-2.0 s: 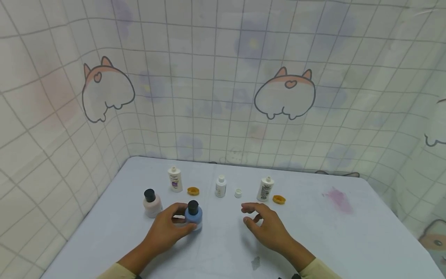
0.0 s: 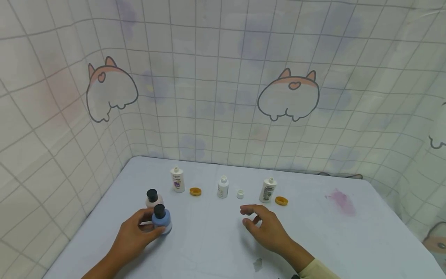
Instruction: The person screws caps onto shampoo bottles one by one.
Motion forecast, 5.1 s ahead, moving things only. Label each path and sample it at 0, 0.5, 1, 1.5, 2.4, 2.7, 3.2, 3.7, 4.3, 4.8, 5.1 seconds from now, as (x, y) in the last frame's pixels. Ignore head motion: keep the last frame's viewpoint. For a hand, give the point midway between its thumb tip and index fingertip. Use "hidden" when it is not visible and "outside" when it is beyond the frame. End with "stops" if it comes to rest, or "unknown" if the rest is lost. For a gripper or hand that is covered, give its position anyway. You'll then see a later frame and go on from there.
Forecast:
blue bottle with black cap: (161, 219) (153, 219) (148, 219) stops
left hand: (164, 216) (156, 217) (151, 216) (150, 216) (166, 209) (185, 202) (184, 189) (181, 185) (178, 179) stops
right hand: (241, 212) (241, 212) (241, 213) (241, 214) (240, 213) (235, 211) (226, 210) (215, 205) (203, 196) (199, 191) (198, 188)

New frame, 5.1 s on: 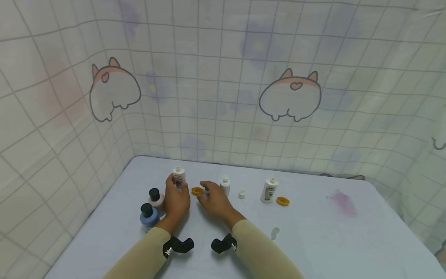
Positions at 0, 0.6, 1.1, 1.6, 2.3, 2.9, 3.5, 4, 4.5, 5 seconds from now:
white shampoo bottle with pink label: (179, 179) (179, 178) (180, 179) (182, 180) (190, 188) (196, 194) (204, 202) (210, 207) (217, 210) (224, 214)
gold oval cap: (197, 191) (197, 190) (196, 191) (198, 194) (207, 201) (215, 204) (227, 204) (231, 206) (239, 210) (246, 211)
left hand: (179, 177) (179, 176) (180, 177) (183, 179) (191, 186) (197, 191) (204, 200) (211, 205) (218, 208) (224, 211)
right hand: (200, 187) (199, 187) (198, 188) (200, 191) (206, 199) (214, 202) (225, 202) (230, 203) (237, 207) (244, 209)

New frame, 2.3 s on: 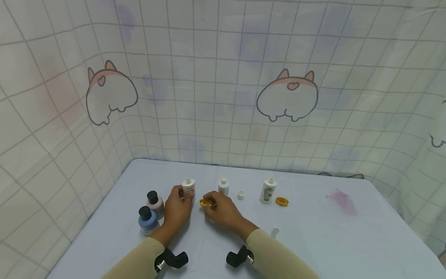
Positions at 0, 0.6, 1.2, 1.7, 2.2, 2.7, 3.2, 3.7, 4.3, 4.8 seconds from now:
white shampoo bottle with pink label: (189, 190) (195, 196) (203, 204) (209, 209) (216, 211) (223, 215) (228, 217) (231, 220) stops
gold oval cap: (206, 203) (214, 206) (226, 205) (230, 207) (238, 211) (245, 212) (249, 214) (249, 217) (249, 214) (250, 213)
left hand: (189, 188) (196, 193) (203, 202) (210, 207) (217, 209) (223, 213) (228, 215) (231, 217) stops
right hand: (205, 201) (213, 204) (224, 203) (229, 205) (236, 208) (243, 210) stops

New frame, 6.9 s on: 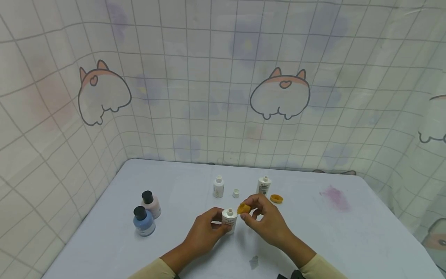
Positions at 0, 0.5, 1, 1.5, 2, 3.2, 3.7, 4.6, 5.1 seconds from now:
gold oval cap: (244, 208) (244, 209) (243, 209) (242, 208) (240, 208) (233, 207) (232, 208) stops
right hand: (242, 207) (242, 207) (241, 207) (239, 206) (237, 206) (232, 204) (230, 206) stops

